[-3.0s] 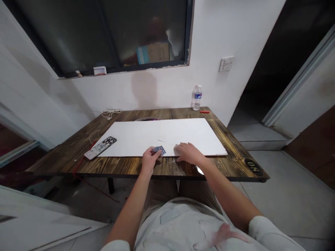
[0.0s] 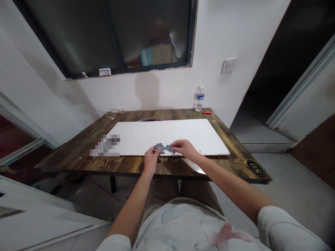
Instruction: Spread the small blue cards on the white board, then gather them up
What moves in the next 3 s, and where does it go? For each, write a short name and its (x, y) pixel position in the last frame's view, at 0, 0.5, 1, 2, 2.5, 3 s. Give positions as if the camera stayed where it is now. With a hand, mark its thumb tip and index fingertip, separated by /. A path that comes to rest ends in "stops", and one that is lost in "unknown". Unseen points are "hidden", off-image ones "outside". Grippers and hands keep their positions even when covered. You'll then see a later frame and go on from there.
stack of small blue cards: (159, 147) (165, 143) (170, 129) (173, 133) stops
left hand: (162, 147)/(161, 146) (167, 144)/(163, 146) (172, 128)/(167, 131) (170, 131)/(169, 133) (164, 137)/(163, 133) (171, 135)/(170, 134)
right hand: (170, 149)/(169, 148) (166, 144)/(168, 143) (170, 129)/(171, 129) (172, 132)/(173, 132) stops

